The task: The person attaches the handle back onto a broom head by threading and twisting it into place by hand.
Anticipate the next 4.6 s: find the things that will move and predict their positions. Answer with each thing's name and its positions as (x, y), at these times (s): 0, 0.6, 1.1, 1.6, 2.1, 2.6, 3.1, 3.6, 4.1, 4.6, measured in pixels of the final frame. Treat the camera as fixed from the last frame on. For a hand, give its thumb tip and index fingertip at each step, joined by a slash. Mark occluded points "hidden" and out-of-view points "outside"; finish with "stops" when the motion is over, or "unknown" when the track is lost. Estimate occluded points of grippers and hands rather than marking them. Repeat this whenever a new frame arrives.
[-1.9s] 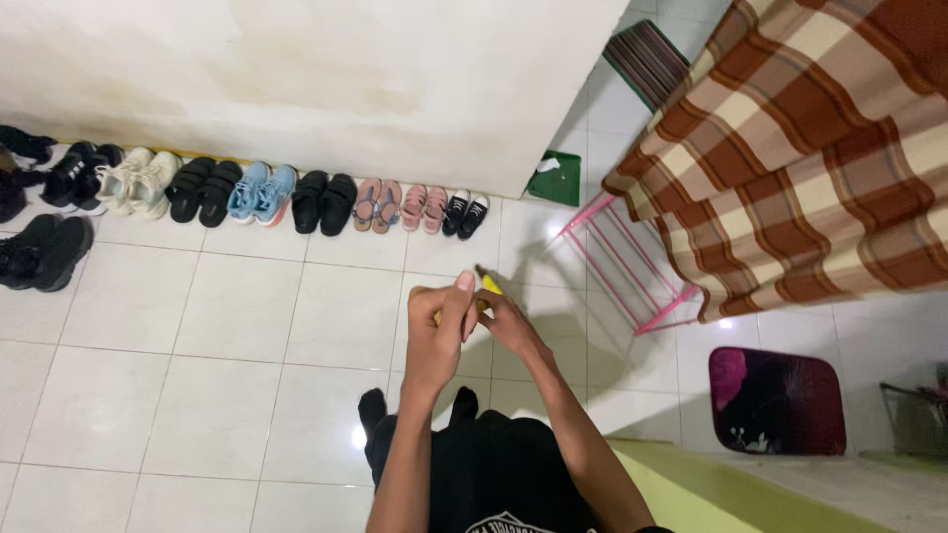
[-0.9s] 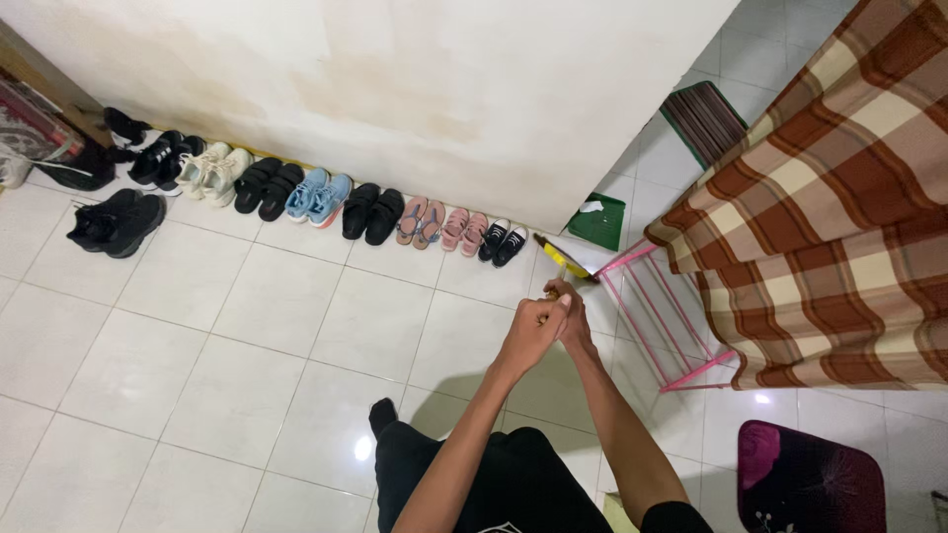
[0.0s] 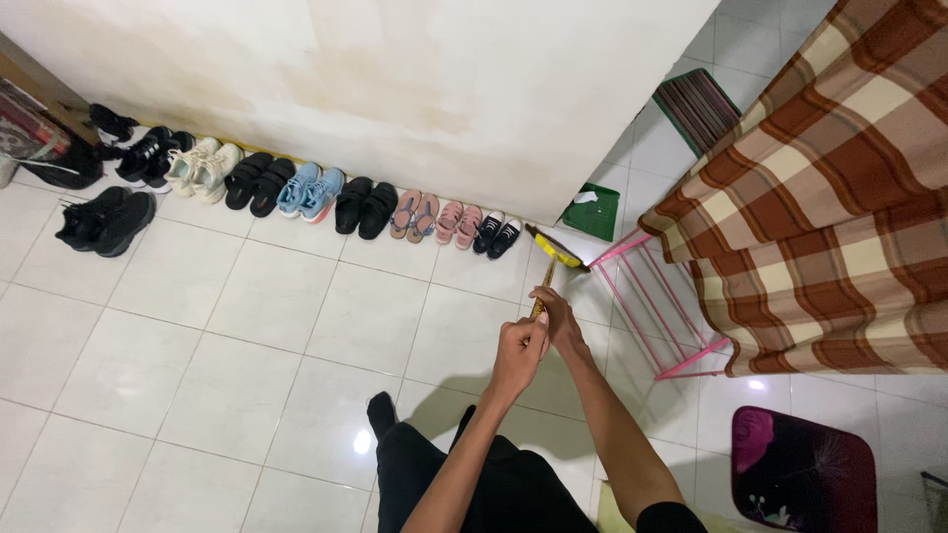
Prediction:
broom with yellow head: (548, 275) (534, 280) (515, 294) (501, 301) (495, 309) (478, 311) (490, 339) (532, 323) (506, 335) (489, 334)
left hand: (544, 315)/(534, 352) (536, 302)/(527, 341) (518, 302)/(504, 347) (514, 305)/(502, 348) (517, 307)/(502, 356) (495, 304)/(485, 354) (482, 286)/(476, 344) (497, 284)/(487, 334) (517, 278)/(499, 326) (490, 265)/(476, 326)
right hand: (537, 309)/(535, 297) (521, 314)/(522, 301) (503, 320)/(507, 317) (502, 326)/(509, 329) (501, 332)/(509, 343) (481, 338)/(493, 346) (489, 345)/(495, 325) (504, 336)/(507, 325) (492, 336)/(491, 323) (474, 334)/(477, 324)

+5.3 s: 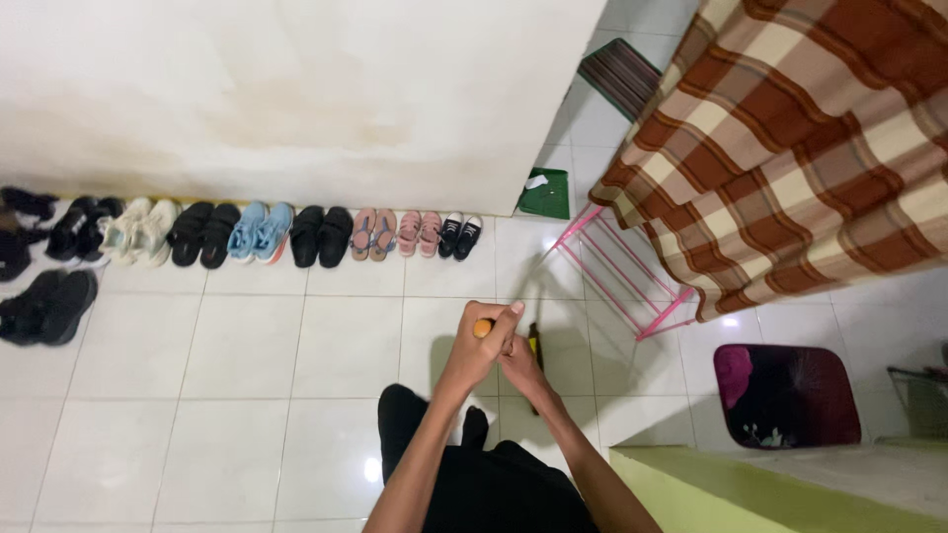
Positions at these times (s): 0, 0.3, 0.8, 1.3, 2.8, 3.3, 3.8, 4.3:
broom with yellow head: (518, 341) (498, 350) (525, 340) (587, 359) (538, 370) (515, 374) (464, 367) (408, 345)
left hand: (517, 305)/(501, 348) (529, 291)/(502, 326) (551, 296)/(516, 330) (579, 315)/(554, 348) (552, 315)/(525, 356) (504, 331)/(479, 362) (442, 350)/(419, 378) (383, 350)/(373, 370)
right hand: (492, 347)/(491, 347) (479, 323)/(480, 311) (511, 346)/(503, 338) (562, 357)/(570, 355) (514, 364)/(520, 371) (498, 370)/(499, 360) (456, 366)/(457, 366) (415, 351)/(415, 354)

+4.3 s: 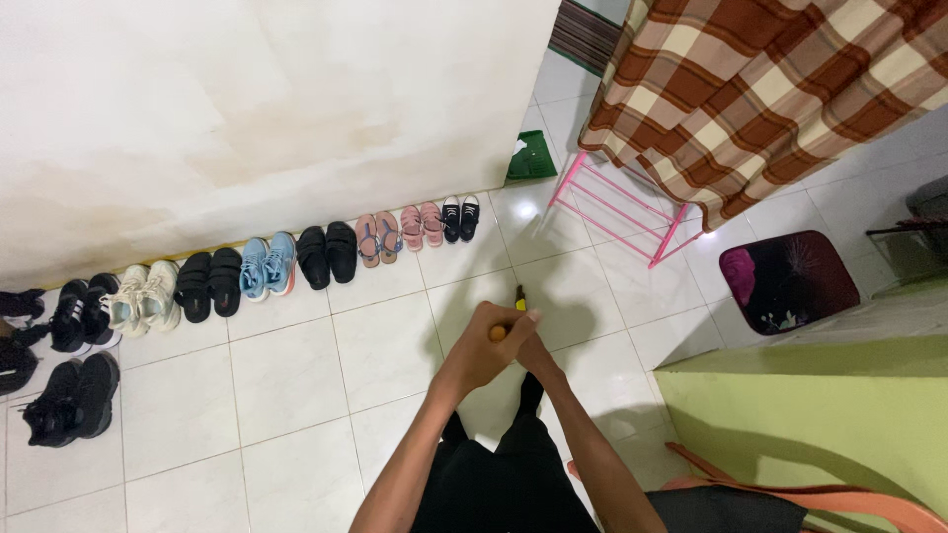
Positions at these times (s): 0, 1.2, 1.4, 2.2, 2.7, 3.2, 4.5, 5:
broom with yellow head: (512, 318) (566, 351) (548, 334) (499, 349) (498, 342) (522, 336) (629, 378) (679, 420)
left hand: (536, 315)/(521, 339) (577, 341)/(558, 371) (570, 337)/(539, 367) (522, 305)/(500, 350) (525, 298)/(498, 340) (546, 292)/(525, 325) (591, 337)/(561, 372) (668, 391)/(637, 425)
right hand: (498, 329)/(498, 332) (536, 351)/(534, 347) (522, 344)/(525, 350) (568, 359)/(559, 323) (573, 341)/(576, 299) (509, 357)/(522, 313) (593, 378)/(595, 367) (627, 406)/(630, 401)

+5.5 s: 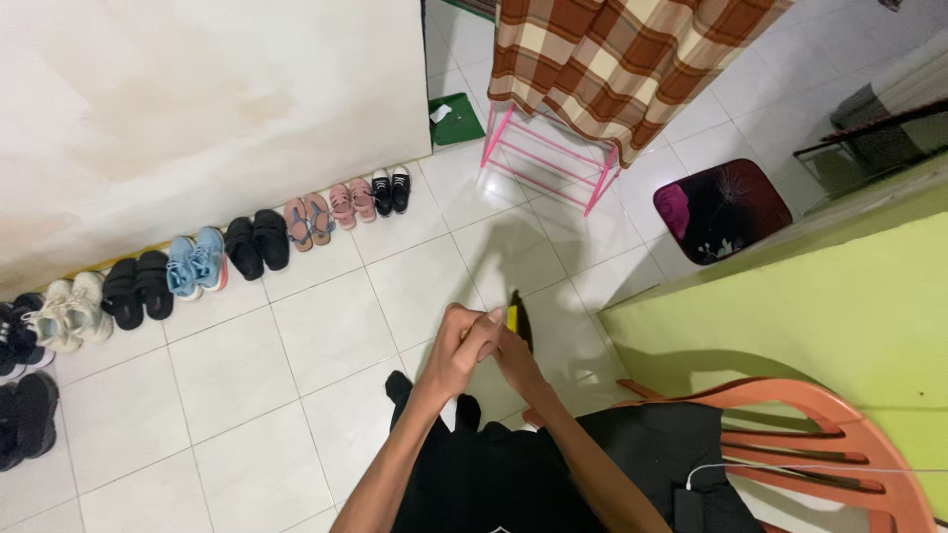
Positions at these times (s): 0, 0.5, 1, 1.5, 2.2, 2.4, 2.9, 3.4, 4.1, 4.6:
broom with yellow head: (510, 324) (501, 325) (559, 325) (526, 323) (475, 319) (488, 333) (481, 337) (429, 272) (442, 330) (398, 358)
left hand: (494, 314)/(467, 356) (460, 316)/(444, 363) (514, 315)/(502, 354) (496, 309)/(478, 352) (416, 316)/(419, 371) (429, 309)/(427, 364) (441, 290)/(426, 342) (395, 258)/(379, 315) (406, 270)/(374, 303) (407, 293)/(369, 326)
right hand: (489, 340)/(486, 333) (488, 337)/(489, 324) (542, 331)/(540, 318) (507, 336)/(506, 325) (470, 337)/(470, 323) (482, 352)/(485, 340) (463, 349)/(467, 346) (446, 320)/(450, 318) (446, 342)/(454, 334) (424, 335)/(428, 330)

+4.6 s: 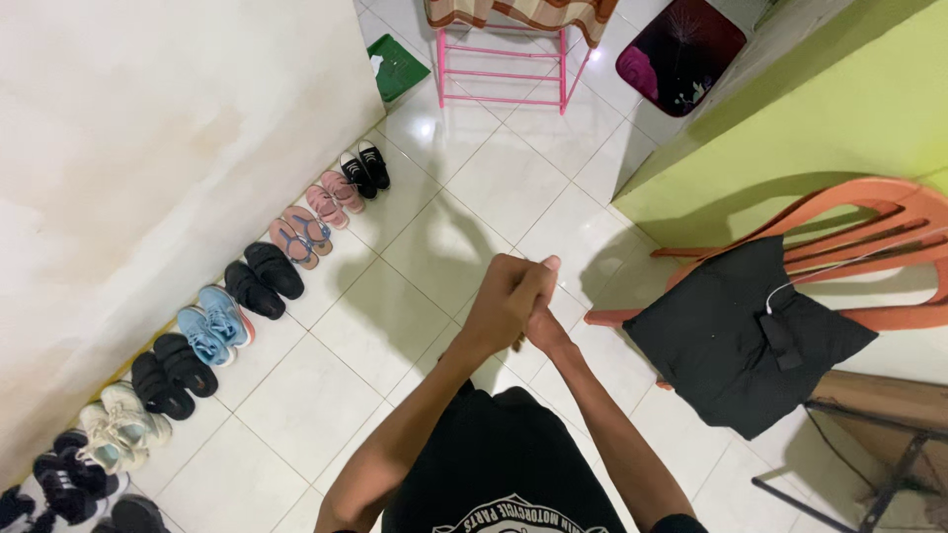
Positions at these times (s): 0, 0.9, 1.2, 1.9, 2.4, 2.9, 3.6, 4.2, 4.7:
broom with yellow head: (520, 335) (537, 353) (503, 361) (509, 334) (496, 304) (483, 272) (529, 207) (510, 154) (507, 143)
left hand: (548, 265)/(523, 313) (573, 286)/(536, 331) (575, 293)/(530, 331) (527, 265)/(490, 316) (516, 275)/(486, 322) (429, 273)/(428, 327) (465, 194)/(473, 247) (523, 96)/(528, 160) (530, 63)/(549, 133)
right hand: (508, 305)/(507, 299) (532, 345)/(534, 333) (510, 320)/(507, 314) (511, 318)/(509, 313) (485, 311)/(484, 308) (487, 296)/(477, 274) (526, 228)/(516, 218) (501, 214)/(499, 213) (508, 206)/(508, 208)

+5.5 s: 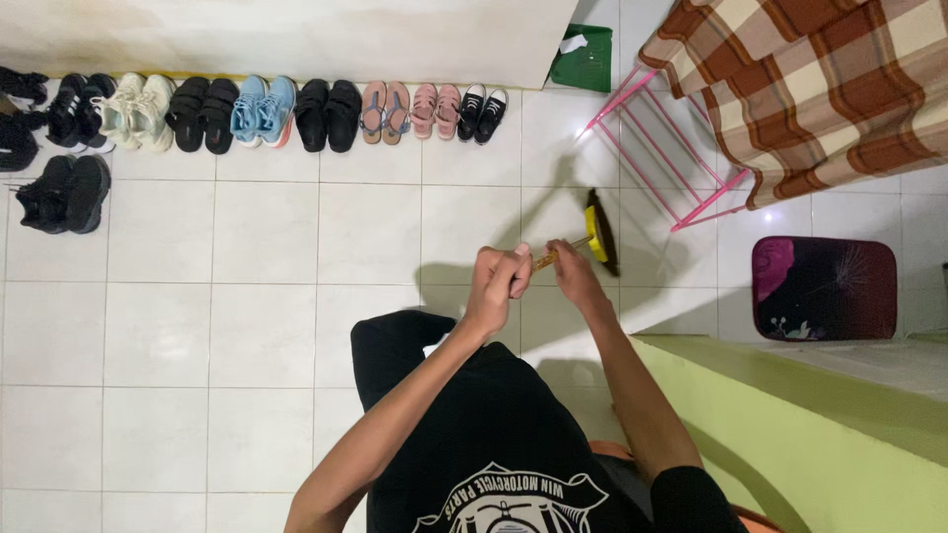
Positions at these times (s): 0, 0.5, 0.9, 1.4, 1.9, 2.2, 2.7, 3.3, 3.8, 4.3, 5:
broom with yellow head: (567, 250) (511, 249) (486, 255) (443, 241) (456, 195) (437, 200) (354, 229) (456, 259) (480, 263) (436, 234) (406, 222)
left hand: (521, 246)/(507, 292) (544, 239)/(513, 286) (577, 263)/(530, 305) (509, 250)/(479, 300) (360, 201)/(374, 251) (343, 219)/(365, 267) (231, 237)/(265, 293) (324, 259)/(343, 305) (401, 248)/(393, 288) (466, 272)/(446, 287) (316, 223)/(331, 275)
right hand: (557, 261)/(549, 247) (500, 271)/(504, 250) (487, 274)/(483, 266) (477, 250)/(466, 251) (475, 214)/(463, 199) (456, 230)/(442, 220) (369, 253)/(362, 248) (463, 277)/(459, 264) (477, 279)/(474, 263) (444, 256)/(440, 245) (434, 229)/(415, 212)

